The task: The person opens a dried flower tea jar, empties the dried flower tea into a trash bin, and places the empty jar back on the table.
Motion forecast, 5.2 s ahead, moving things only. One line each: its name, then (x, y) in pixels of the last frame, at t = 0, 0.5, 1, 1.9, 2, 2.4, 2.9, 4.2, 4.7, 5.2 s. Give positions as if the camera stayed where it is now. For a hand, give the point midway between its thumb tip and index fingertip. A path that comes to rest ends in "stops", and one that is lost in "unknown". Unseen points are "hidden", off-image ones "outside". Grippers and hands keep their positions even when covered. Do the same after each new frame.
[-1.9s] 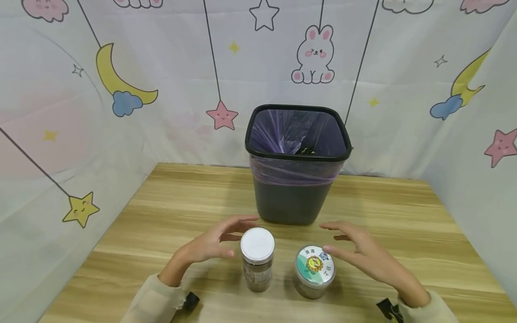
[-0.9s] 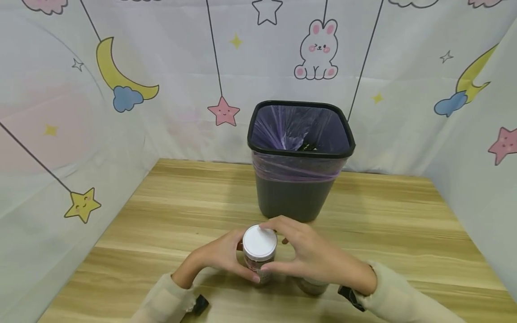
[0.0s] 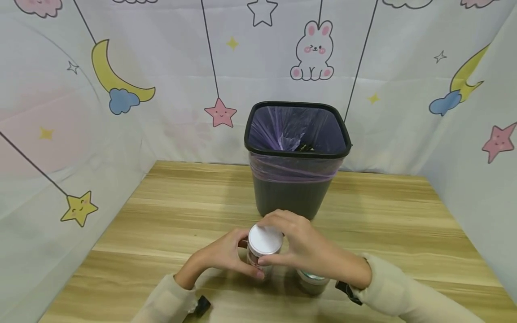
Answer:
clear plastic tea jar: (261, 257) (265, 247) (267, 241) (270, 234) (269, 235) (264, 236) stops
white round jar lid: (265, 239) (277, 229) (284, 223) (293, 218) (293, 219) (290, 224) stops
left hand: (262, 256) (265, 245) (268, 242) (272, 237) (272, 237) (269, 237) stops
right hand: (254, 244) (263, 234) (271, 228) (275, 217) (275, 218) (272, 226) (273, 222) (273, 225) stops

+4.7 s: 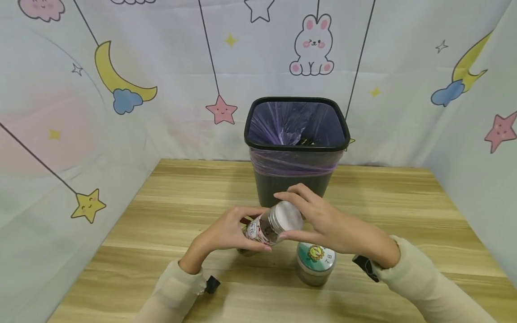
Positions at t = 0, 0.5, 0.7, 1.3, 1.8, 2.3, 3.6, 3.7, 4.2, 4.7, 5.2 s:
clear plastic tea jar: (263, 228) (263, 229) (263, 229) (265, 228) (265, 229) (265, 230) (265, 229) (265, 229) (263, 229) (259, 227) (249, 221)
white round jar lid: (288, 217) (288, 219) (289, 218) (292, 217) (303, 211) (320, 210) (346, 236) (347, 238) (345, 244) stops
left hand: (268, 230) (269, 230) (269, 230) (270, 231) (270, 231) (269, 230) (267, 231) (267, 231) (265, 231) (260, 229) (250, 223)
right hand: (273, 218) (273, 221) (274, 219) (285, 227) (293, 220) (311, 214) (332, 238) (333, 240) (331, 247) (330, 247) (330, 239)

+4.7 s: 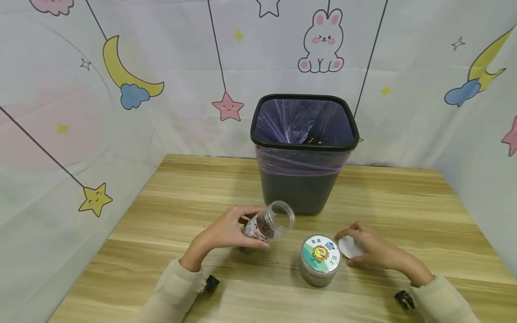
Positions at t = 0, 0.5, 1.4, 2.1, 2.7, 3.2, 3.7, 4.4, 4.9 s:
clear plastic tea jar: (263, 226) (253, 220) (240, 205) (231, 177) (220, 156) (221, 134) (232, 119) (247, 109) (250, 107)
left hand: (265, 228) (255, 222) (241, 207) (233, 177) (223, 156) (226, 137) (235, 121) (248, 110) (254, 108)
right hand: (336, 249) (335, 241) (349, 152) (343, 131) stops

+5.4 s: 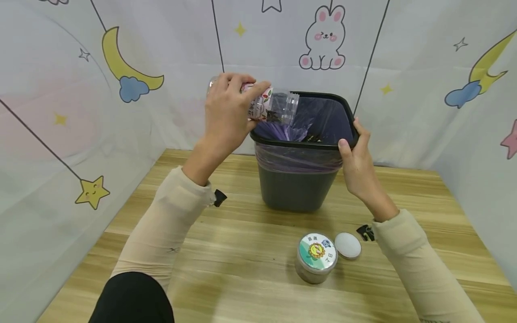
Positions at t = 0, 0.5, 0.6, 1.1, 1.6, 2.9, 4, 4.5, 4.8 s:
left hand: (259, 104) (259, 103) (258, 104) (257, 98) (255, 94) (256, 89) (261, 88) stops

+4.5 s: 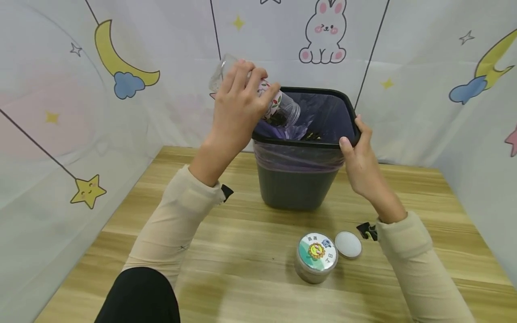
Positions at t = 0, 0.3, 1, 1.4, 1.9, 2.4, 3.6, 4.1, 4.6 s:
clear plastic tea jar: (257, 92) (260, 94) (258, 91) (258, 93) (260, 93) (261, 93) (269, 96) (263, 95) (256, 96)
left hand: (260, 84) (263, 85) (265, 85) (266, 87) (266, 85) (268, 86) (279, 92) (271, 89) (256, 86)

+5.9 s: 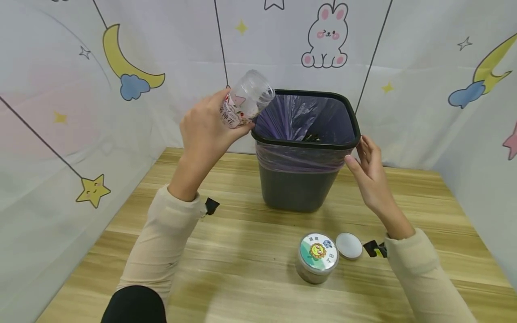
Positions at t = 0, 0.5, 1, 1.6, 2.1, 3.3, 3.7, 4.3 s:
clear plastic tea jar: (239, 108) (226, 125) (225, 163) (230, 204) (232, 223) stops
left hand: (238, 110) (228, 128) (226, 162) (233, 197) (236, 216) (227, 222) (215, 241) (253, 267)
right hand: (350, 146) (351, 161) (350, 177) (350, 189) (343, 200) (349, 207) stops

